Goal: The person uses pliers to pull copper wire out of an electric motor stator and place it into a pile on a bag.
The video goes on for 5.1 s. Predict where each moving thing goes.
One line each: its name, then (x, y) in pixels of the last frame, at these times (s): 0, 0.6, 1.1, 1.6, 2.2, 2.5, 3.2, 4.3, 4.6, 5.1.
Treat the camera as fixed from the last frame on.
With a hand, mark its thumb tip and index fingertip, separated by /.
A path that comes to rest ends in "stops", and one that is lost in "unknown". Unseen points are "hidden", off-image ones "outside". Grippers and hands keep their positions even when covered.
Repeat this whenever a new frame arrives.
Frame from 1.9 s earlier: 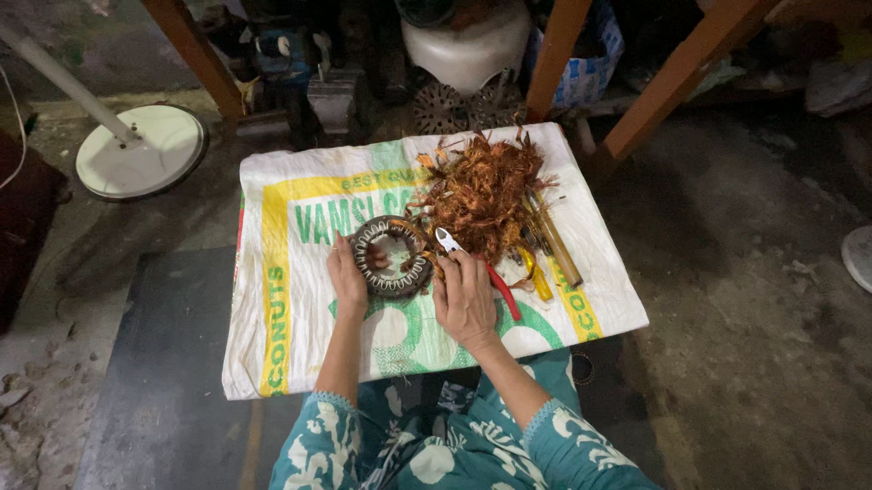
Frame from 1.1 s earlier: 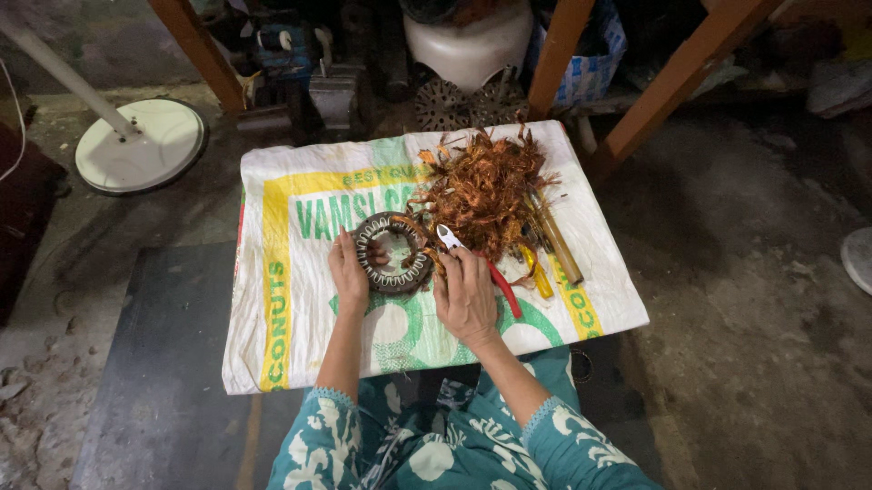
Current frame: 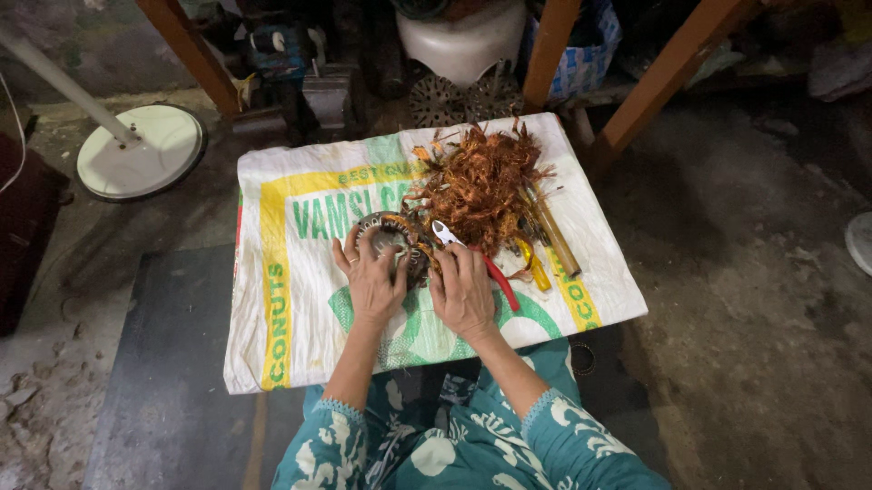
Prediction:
left hand: (407, 256)/(400, 252) (406, 261)/(401, 260) (413, 264)/(401, 252) (403, 251)/(396, 257) (426, 200)/(430, 191) (405, 231)/(407, 200) (369, 256)/(342, 249) (392, 221)/(359, 205) (399, 193)/(378, 216) (398, 195)/(376, 212)
right hand: (432, 274)/(440, 250) (424, 277)/(432, 262) (424, 280)/(428, 263) (430, 270)/(438, 265) (433, 272)/(441, 258) (431, 275)/(441, 257) (435, 268)/(446, 251) (430, 273)/(438, 249) (455, 268)/(457, 248) (453, 274)/(470, 257)

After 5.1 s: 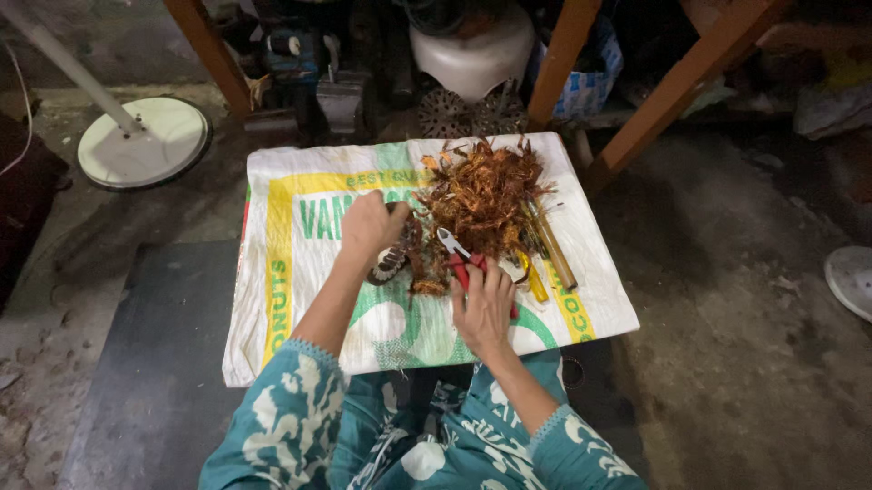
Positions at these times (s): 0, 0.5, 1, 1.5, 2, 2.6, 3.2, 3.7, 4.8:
red-handled pliers: (470, 268) (461, 262) (457, 272) (457, 279) (458, 275) (459, 271) (455, 276) (457, 272) (452, 277)
clump of copper wire: (426, 269) (426, 269) (426, 269) (426, 269) (426, 269) (426, 269) (426, 269) (426, 269) (410, 283)
left hand: (404, 202)/(381, 217) (423, 217)/(403, 214) (424, 210)/(400, 206) (425, 210)/(400, 206) (428, 212)/(403, 209) (414, 217)/(398, 212) (407, 213)/(387, 213) (408, 207)/(388, 210) (415, 217)/(396, 213)
right hand: (455, 281)/(471, 265) (443, 294)/(471, 262) (472, 304)/(470, 286) (471, 310)/(469, 287) (473, 309)/(470, 285) (478, 296)/(460, 280) (467, 296)/(467, 288) (468, 307)/(459, 272) (466, 300)/(457, 277)

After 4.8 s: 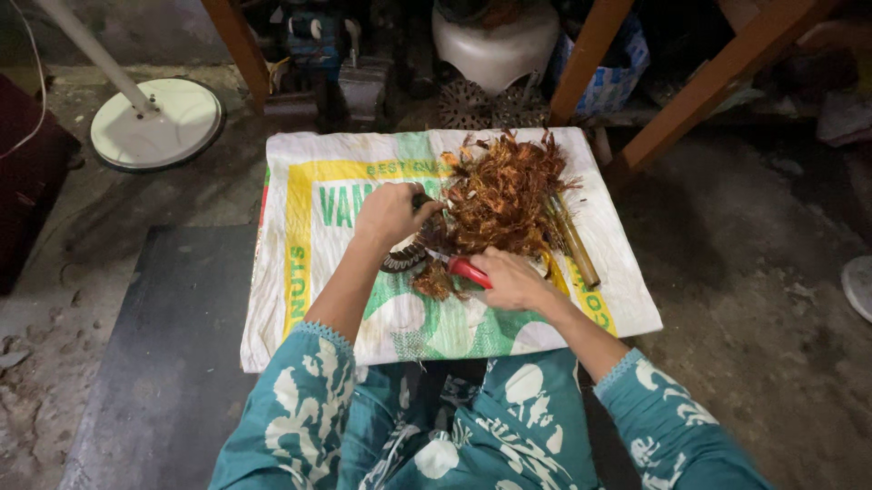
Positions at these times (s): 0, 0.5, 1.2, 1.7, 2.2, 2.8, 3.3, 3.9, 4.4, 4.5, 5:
red-handled pliers: (471, 269) (478, 261) (474, 278) (503, 251) (506, 244) (540, 226) (466, 269) (466, 261) (465, 262) (465, 263) (465, 277)
clump of copper wire: (435, 274) (436, 276) (442, 269) (479, 251) (475, 249) (467, 233) stops
left hand: (440, 206)/(419, 202) (433, 217)/(422, 203) (433, 196)/(411, 199) (420, 192)/(399, 190) (419, 195)/(400, 200) (420, 194)/(399, 199) (424, 194)/(403, 200) (428, 199)/(410, 201) (434, 205)/(415, 205) stops
right hand: (486, 293)/(477, 270) (504, 286)/(501, 282) (482, 313)/(482, 295) (509, 281)/(513, 264) (515, 286)/(522, 270) (547, 267)/(554, 248) (475, 308)/(477, 291) (464, 287)/(475, 273) (463, 278)/(473, 273) (467, 281)/(474, 275) (478, 300)/(480, 291)

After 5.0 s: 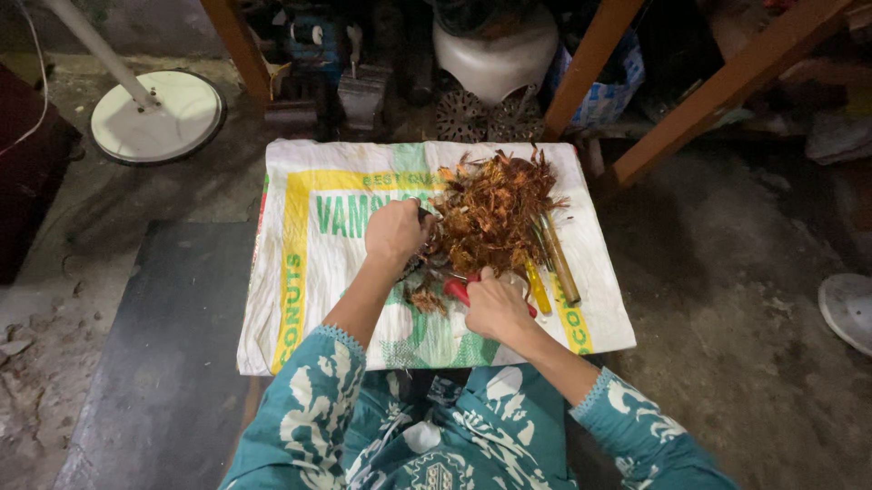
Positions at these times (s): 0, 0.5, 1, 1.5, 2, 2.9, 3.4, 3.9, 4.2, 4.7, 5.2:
round motor stator: (413, 246) (411, 239) (391, 247) (400, 259) (399, 259) (393, 255) (394, 259) (394, 258) (399, 260) (415, 262) (413, 256)
red-handled pliers: (465, 289) (503, 261) (500, 254) (500, 256) (499, 256) (501, 252) (498, 257) stops
left hand: (432, 219)/(414, 218) (431, 210)/(411, 211) (393, 209)/(380, 212) (375, 225)/(382, 234) (362, 224)/(375, 238) (354, 222)/(369, 235) (358, 225)/(370, 236) (365, 228)/(373, 229) (374, 224)/(380, 221) (385, 226)/(401, 232) (376, 222)/(396, 227)
right hand: (477, 312)/(479, 303) (516, 290)/(518, 286) (493, 282)/(505, 264) (492, 282)/(505, 263) (488, 281)/(502, 260) (489, 284)/(510, 259) (485, 282)/(506, 258) (489, 280)/(506, 254) (477, 279)/(493, 256) (476, 277)/(495, 254) (419, 243)/(440, 211)

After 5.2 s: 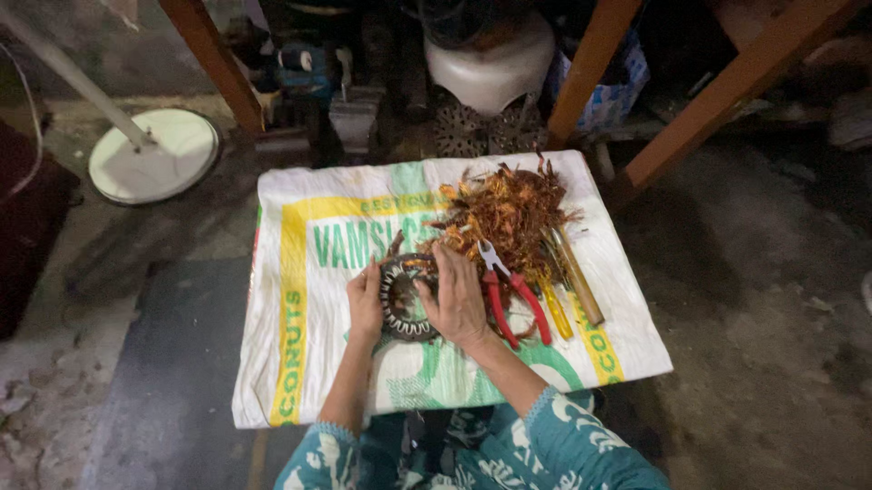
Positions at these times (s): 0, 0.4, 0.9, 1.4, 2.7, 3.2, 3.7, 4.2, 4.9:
right hand: (418, 283)/(437, 247) (420, 280)/(430, 254) (424, 286)/(422, 253) (411, 286)/(412, 262) (429, 289)/(413, 263) (427, 288)/(436, 257) (433, 289)/(440, 268) (437, 289)/(440, 271) (428, 283)/(424, 278)

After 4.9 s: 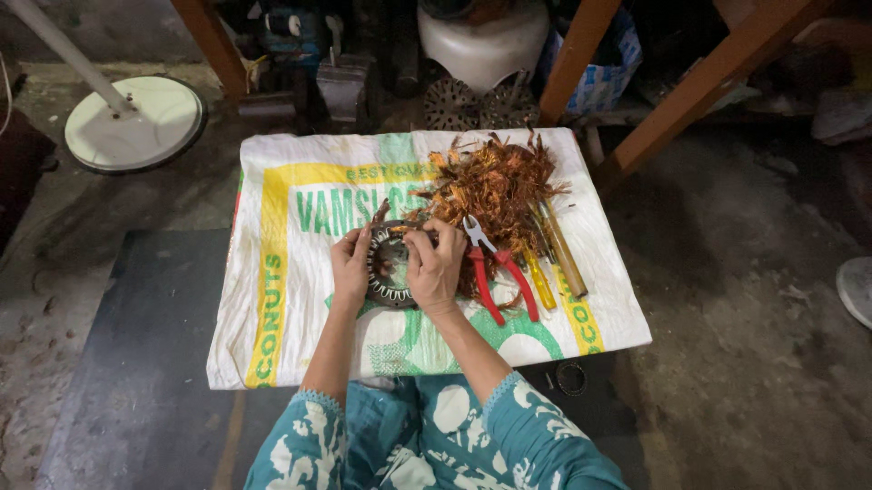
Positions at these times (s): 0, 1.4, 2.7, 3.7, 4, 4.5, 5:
left hand: (366, 231)/(379, 235) (366, 230)/(378, 237) (369, 231)/(380, 234) (336, 227)/(379, 234) (342, 225)/(378, 231) (348, 225)/(382, 232) (350, 224)/(379, 230)
right hand: (413, 245)/(409, 239) (429, 271)/(437, 272) (404, 267)/(405, 271) (454, 221)/(466, 204) (434, 268)/(438, 226) (432, 250)/(433, 252) (417, 269)/(443, 254)

